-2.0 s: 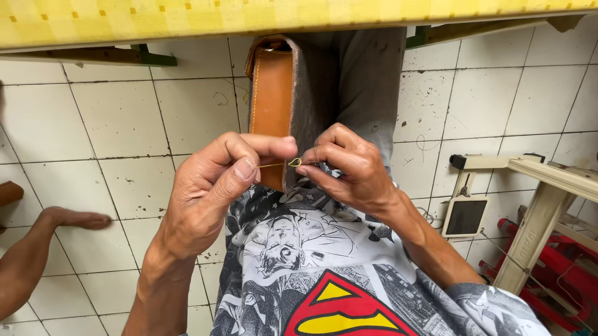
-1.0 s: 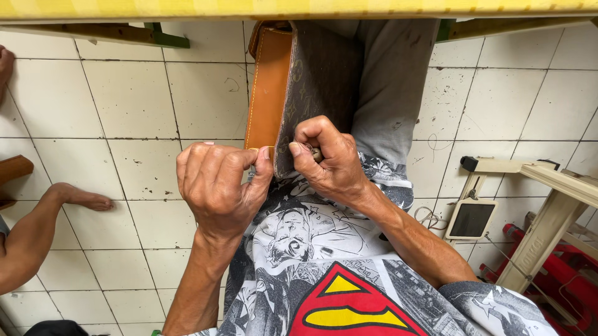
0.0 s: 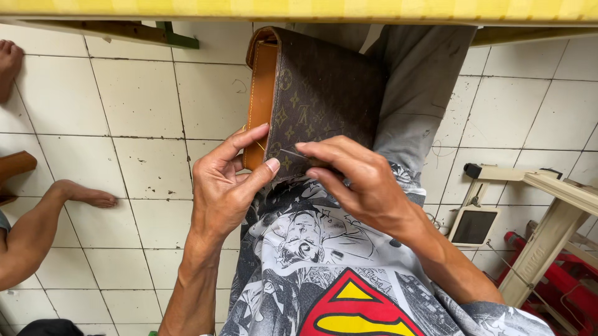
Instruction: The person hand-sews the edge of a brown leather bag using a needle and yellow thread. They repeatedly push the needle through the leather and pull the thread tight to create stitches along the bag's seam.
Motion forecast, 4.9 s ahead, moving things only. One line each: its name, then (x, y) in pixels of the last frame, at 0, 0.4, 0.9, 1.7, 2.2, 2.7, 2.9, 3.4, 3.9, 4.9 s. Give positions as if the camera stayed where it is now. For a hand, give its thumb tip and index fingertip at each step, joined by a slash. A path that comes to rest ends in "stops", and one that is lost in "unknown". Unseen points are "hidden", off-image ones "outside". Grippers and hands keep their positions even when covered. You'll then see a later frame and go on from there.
brown leather bag: (308, 103) (308, 99) (305, 101) (341, 121) (382, 133) (384, 132) (387, 131) (392, 129) (388, 128) (336, 119)
sewing awl needle with dark handle: (306, 158) (295, 158) (297, 160) (378, 187) (423, 199) (418, 201) (418, 201) (420, 200) (407, 193) (359, 174)
yellow thread: (261, 147) (261, 147) (261, 147) (261, 147) (261, 147) (261, 147) (261, 147) (261, 147) (261, 147) (316, 177)
left hand: (276, 162)/(269, 127) (274, 163)/(269, 129) (279, 169)/(274, 132) (335, 196)/(340, 162) (372, 197)/(375, 178) (375, 199)/(374, 181) (376, 196)/(377, 181) (377, 196)/(379, 183) (372, 195)/(372, 185) (308, 169)/(307, 159)
right hand: (311, 173)/(300, 148) (300, 169)/(287, 150) (306, 170)/(292, 153) (370, 197)/(361, 179) (406, 202)/(403, 193) (402, 200)/(401, 192) (403, 199)/(400, 191) (406, 200)/(402, 192) (401, 194)/(404, 191) (342, 179)/(349, 175)

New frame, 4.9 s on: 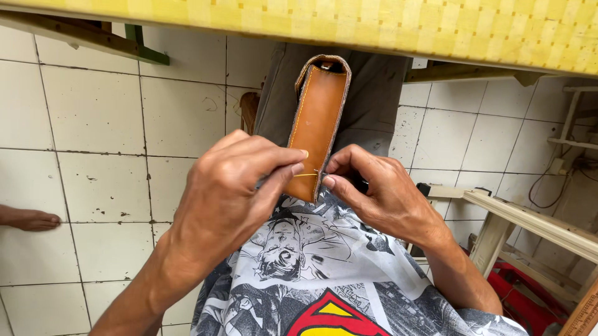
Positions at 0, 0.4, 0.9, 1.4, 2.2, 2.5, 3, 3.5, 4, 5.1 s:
sewing awl needle with dark handle: (341, 175) (337, 176) (340, 179) (336, 172) (358, 179) (365, 182) (344, 179) (344, 179) (386, 183) (349, 174)
yellow thread: (306, 175) (310, 175) (310, 180) (307, 173) (313, 168) (311, 167) (308, 168) (306, 169) (301, 167) (322, 167)
left hand: (302, 165)/(302, 155) (299, 180)/(305, 175) (305, 171)/(305, 178) (298, 172)/(298, 177) (281, 157)/(285, 161) (277, 158)/(280, 162) (278, 159)/(282, 161) (274, 158)/(278, 159) (255, 152)/(257, 155) (316, 159)/(323, 148)
right hand: (326, 179)/(331, 177) (322, 179)/(328, 178) (324, 182)/(332, 175) (329, 167)/(325, 168) (349, 175)/(343, 174) (353, 178)/(355, 180) (329, 176)/(328, 179) (331, 175)/(329, 180) (387, 160)/(383, 163) (324, 183)/(329, 162)

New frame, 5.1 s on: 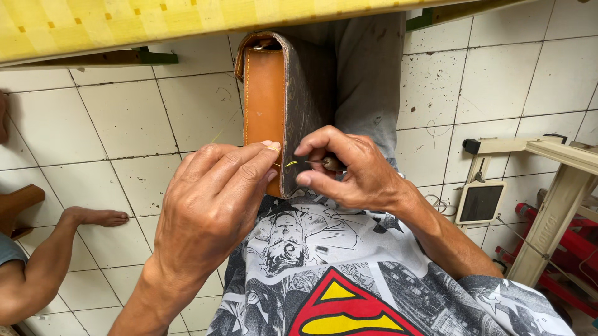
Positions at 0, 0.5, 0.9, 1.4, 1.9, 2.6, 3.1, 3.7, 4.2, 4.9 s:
brown leather bag: (283, 110) (286, 110) (283, 108) (281, 106) (282, 106) (272, 102) (272, 102) (289, 110) (341, 109) (343, 111)
sewing awl needle with dark handle: (327, 163) (328, 172) (323, 167) (319, 161) (465, 129) (258, 163) (251, 163) (325, 170) (392, 170) (389, 171)
yellow thread: (285, 164) (283, 165) (271, 159) (267, 158) (215, 155) stops
left hand: (268, 161)/(273, 148) (273, 158)/(265, 149) (266, 152)/(250, 169) (254, 158)/(254, 182) (297, 172)/(266, 133) (233, 171)/(218, 133) (233, 171)/(219, 132) (281, 178)/(277, 146) (332, 175)/(328, 150) (334, 175)/(331, 159)
right hand: (300, 178)/(303, 154) (317, 176)/(313, 169) (302, 166)/(296, 163) (291, 163)/(282, 164) (454, 125)/(461, 110) (260, 175)/(248, 156) (255, 173)/(240, 158) (325, 176)/(313, 164) (375, 174)/(372, 163) (374, 174)/(371, 167)

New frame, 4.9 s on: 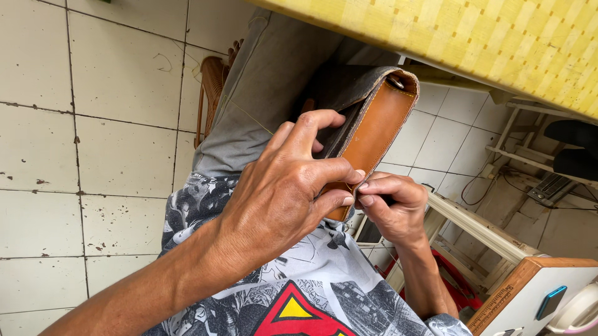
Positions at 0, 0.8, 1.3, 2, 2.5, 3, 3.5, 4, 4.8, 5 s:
brown leather bag: (364, 135) (343, 126) (306, 120) stops
sewing awl needle with dark handle: (377, 198) (359, 190) (341, 192) (321, 187) (327, 191) (332, 174) (333, 178) (320, 185) (427, 203) (488, 197)
yellow thread: (348, 187) (348, 187) (284, 202) (294, 183) (301, 184) (306, 173) (289, 166) (291, 168) stops
left hand: (349, 194)/(352, 179) (327, 190)/(332, 171) (246, 227)/(237, 226) (283, 185)/(289, 181) (288, 182)/(290, 185) (293, 176)/(293, 178) (254, 153)/(263, 151) (251, 152)/(259, 149) (256, 156)/(256, 151) (240, 160)/(230, 162)
right hand: (364, 198)/(361, 190) (338, 189)/(340, 183) (309, 192)/(318, 185) (303, 188)/(306, 186) (311, 189)/(317, 183) (325, 170)/(316, 166) (326, 171)/(318, 167) (313, 181)/(310, 181) (467, 192)/(437, 196) (506, 191)/(506, 193)

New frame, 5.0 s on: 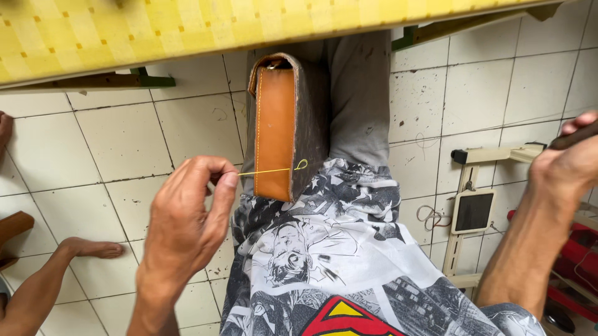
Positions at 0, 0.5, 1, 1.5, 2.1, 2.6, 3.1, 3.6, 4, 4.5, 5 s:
brown leather bag: (288, 124) (288, 124) (282, 124) (279, 121) (280, 119) (278, 118) (269, 125) (264, 126) (265, 124) (267, 135) (313, 133)
sewing awl needle with dark handle: (572, 138) (320, 169) (314, 171) (318, 173) (320, 170) (350, 157) (440, 144) (261, 175) (258, 176) (298, 184) (378, 178)
yellow thread: (278, 169) (282, 169) (271, 169) (269, 167) (266, 157) (260, 153) (233, 167) stops
left hand: (233, 176)/(230, 180) (250, 167)/(255, 186) (268, 166)/(267, 152) (263, 163)/(259, 163) (271, 157)/(262, 162) (249, 155)/(235, 147) (255, 184)/(241, 152) (239, 183)/(231, 156) (241, 182)/(233, 155) (253, 191)/(259, 167) (319, 184)/(312, 171)
right hand: (597, 124)/(596, 126) (296, 177)/(299, 167) (298, 181)/(294, 164) (281, 179)/(288, 163) (309, 166)/(294, 164) (322, 162)/(316, 136) (430, 140)/(427, 121) (262, 188)/(251, 171) (260, 185)/(249, 171) (294, 189)/(282, 177) (365, 184)/(357, 174)

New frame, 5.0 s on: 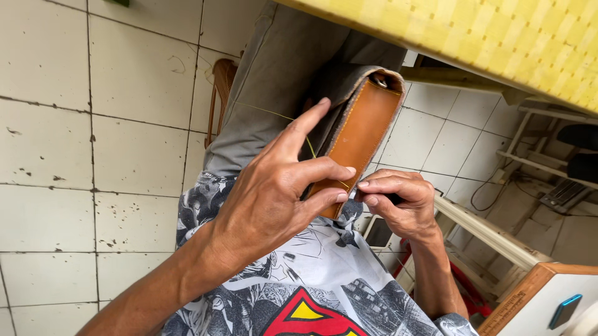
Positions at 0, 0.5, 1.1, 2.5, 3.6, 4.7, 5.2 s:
brown leather bag: (355, 135) (356, 132) (357, 136) (314, 120) stops
sewing awl needle with dark handle: (381, 196) (381, 193) (376, 195) (337, 185) (382, 170) (345, 165) (367, 180)
yellow thread: (310, 145) (310, 145) (310, 145) (307, 180) (321, 163) (300, 163) (326, 156)
left hand: (347, 190)/(347, 176) (348, 189)/(351, 174) (347, 193)/(351, 181) (301, 182)/(302, 183) (289, 164)/(291, 165) (260, 154)/(261, 147) (303, 153)/(304, 152)
right hand: (367, 198)/(360, 186) (366, 192)/(363, 187) (360, 193)/(362, 189) (318, 187)/(321, 183) (377, 163)/(365, 161) (334, 159)/(323, 160) (355, 168)/(351, 124)

